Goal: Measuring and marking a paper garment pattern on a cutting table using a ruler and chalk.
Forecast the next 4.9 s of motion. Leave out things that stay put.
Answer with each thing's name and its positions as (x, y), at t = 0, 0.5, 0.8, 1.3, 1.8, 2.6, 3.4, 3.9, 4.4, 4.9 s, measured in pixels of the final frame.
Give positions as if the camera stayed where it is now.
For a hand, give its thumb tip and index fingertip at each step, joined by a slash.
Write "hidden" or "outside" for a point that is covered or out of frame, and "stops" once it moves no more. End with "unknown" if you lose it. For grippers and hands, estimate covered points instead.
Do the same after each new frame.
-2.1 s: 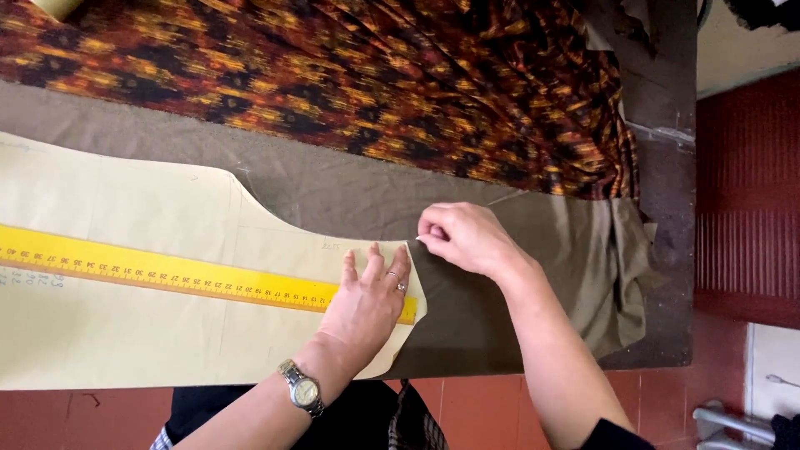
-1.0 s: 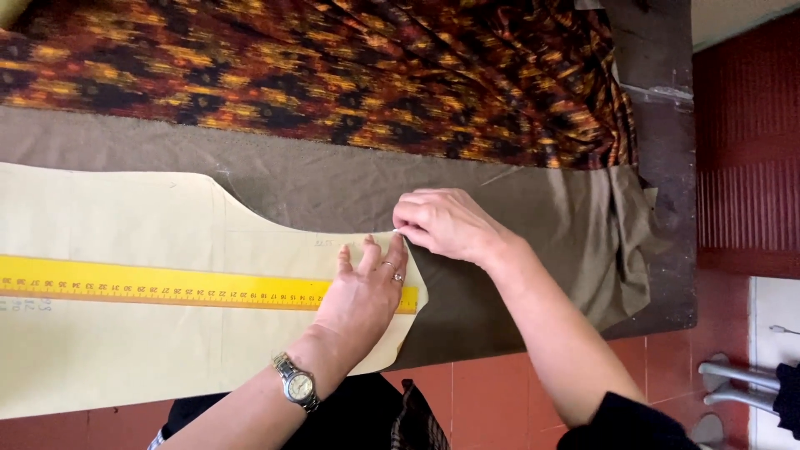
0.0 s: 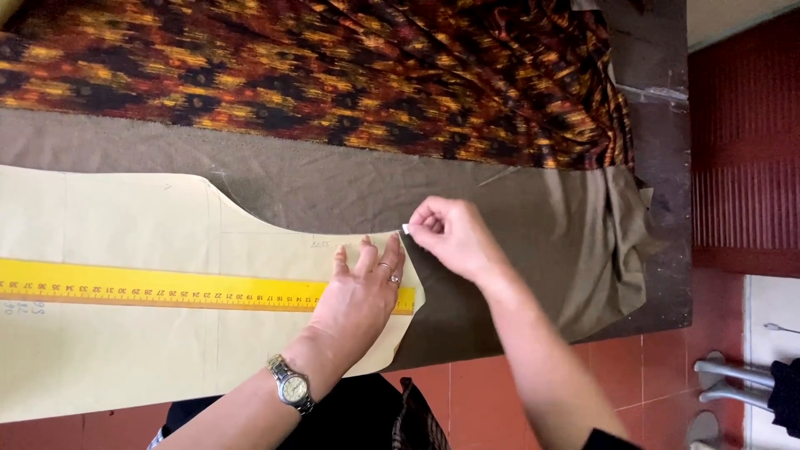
small white tailor's chalk: (406, 229) (403, 234) (403, 236) (409, 247) (416, 261) (414, 261) (420, 271) (434, 276) (435, 279) (423, 280)
left hand: (364, 301)/(397, 258) (365, 303)/(398, 260) (368, 300)/(399, 259) (362, 296)/(397, 263) (369, 298)/(401, 272) (369, 300)/(404, 274) (388, 309)/(405, 283) (383, 306)/(407, 284) (374, 307)/(408, 292) (374, 311)/(410, 294)
right hand: (412, 231)/(414, 229) (408, 237)/(409, 235) (405, 241)/(408, 239) (410, 249)/(414, 249) (416, 262)/(421, 263) (414, 266)/(420, 265) (420, 272)/(425, 273) (437, 279)/(440, 281) (439, 283)/(441, 284) (423, 283)/(430, 284)

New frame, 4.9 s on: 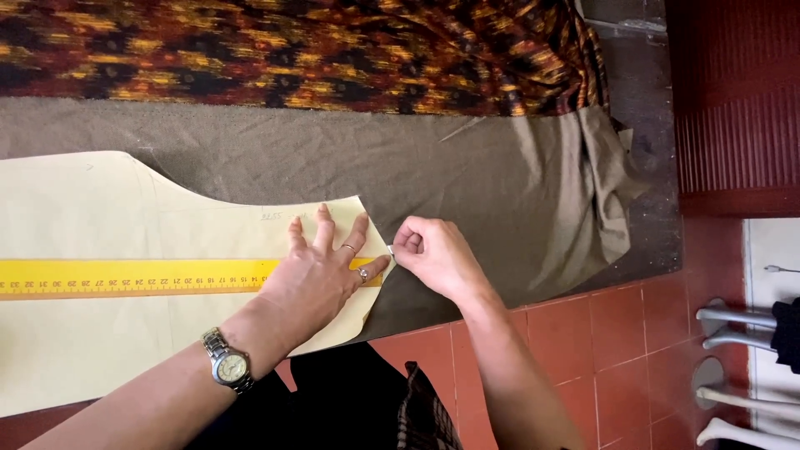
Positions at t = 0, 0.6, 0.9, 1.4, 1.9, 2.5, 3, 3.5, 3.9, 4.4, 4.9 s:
small white tailor's chalk: (390, 249) (398, 261) (398, 258) (398, 259) (430, 276) (406, 317) (299, 336) (372, 337) (416, 322) (394, 270) (389, 271)
left hand: (338, 284)/(376, 264) (340, 282)/(378, 265) (341, 284)/(379, 265) (344, 285)/(381, 266) (338, 277)/(392, 263) (343, 293)/(361, 260) (311, 281)/(375, 273) (349, 307)/(368, 269) (352, 323)/(367, 276) stops
right hand: (390, 252)/(398, 252) (399, 266)/(404, 265) (398, 261)/(405, 261) (398, 262)/(405, 263) (433, 272)/(440, 283) (411, 317)/(403, 308) (297, 340)/(294, 336) (374, 340)/(364, 341) (420, 325)/(411, 327) (396, 273)/(396, 273) (390, 276)/(391, 274)

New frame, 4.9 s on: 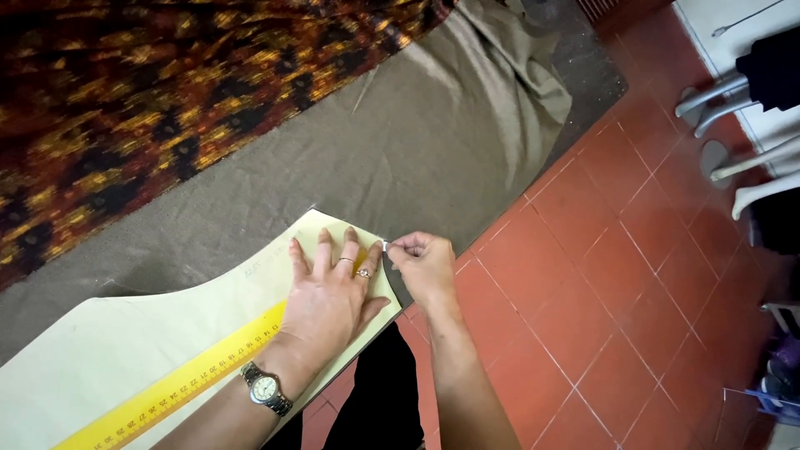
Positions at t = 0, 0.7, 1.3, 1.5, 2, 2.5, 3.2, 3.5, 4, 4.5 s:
small white tailor's chalk: (385, 246) (384, 243) (386, 250) (386, 251) (387, 267) (388, 261) (387, 266) (393, 279) (389, 275) (409, 282)
left hand: (385, 304)/(376, 248) (384, 305)/(376, 249) (386, 302)/(374, 254) (387, 301)/(375, 257) (384, 301)/(376, 258) (374, 298)/(379, 268) (356, 307)/(379, 287) (346, 308)/(376, 291) (342, 313)/(375, 306) (344, 313)/(383, 299)
right hand: (388, 249)/(388, 248) (389, 246)/(388, 244) (390, 256)/(389, 254) (390, 255)/(389, 254) (389, 270)/(391, 267) (392, 264)/(394, 263) (389, 268)/(394, 266) (400, 281)/(401, 279) (393, 280)/(396, 279) (417, 289)/(416, 287)

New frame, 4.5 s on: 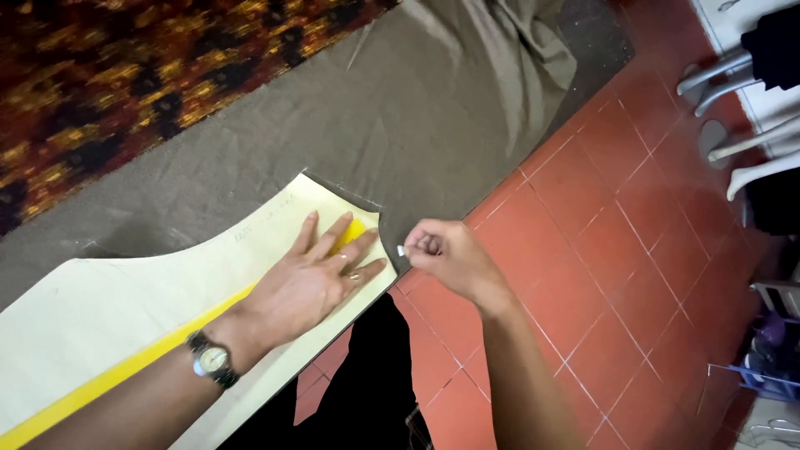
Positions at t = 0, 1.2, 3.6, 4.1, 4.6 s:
small white tailor's chalk: (401, 251) (413, 201) stops
cream paper garment pattern: (142, 344) (100, 421) (120, 399) (110, 407) (93, 412)
left hand: (335, 282)/(374, 268) outside unknown
right hand: (410, 258)/(409, 256) (385, 273)/(392, 273) (393, 282)/(401, 278) (393, 284)/(405, 271) (400, 280)/(369, 247)

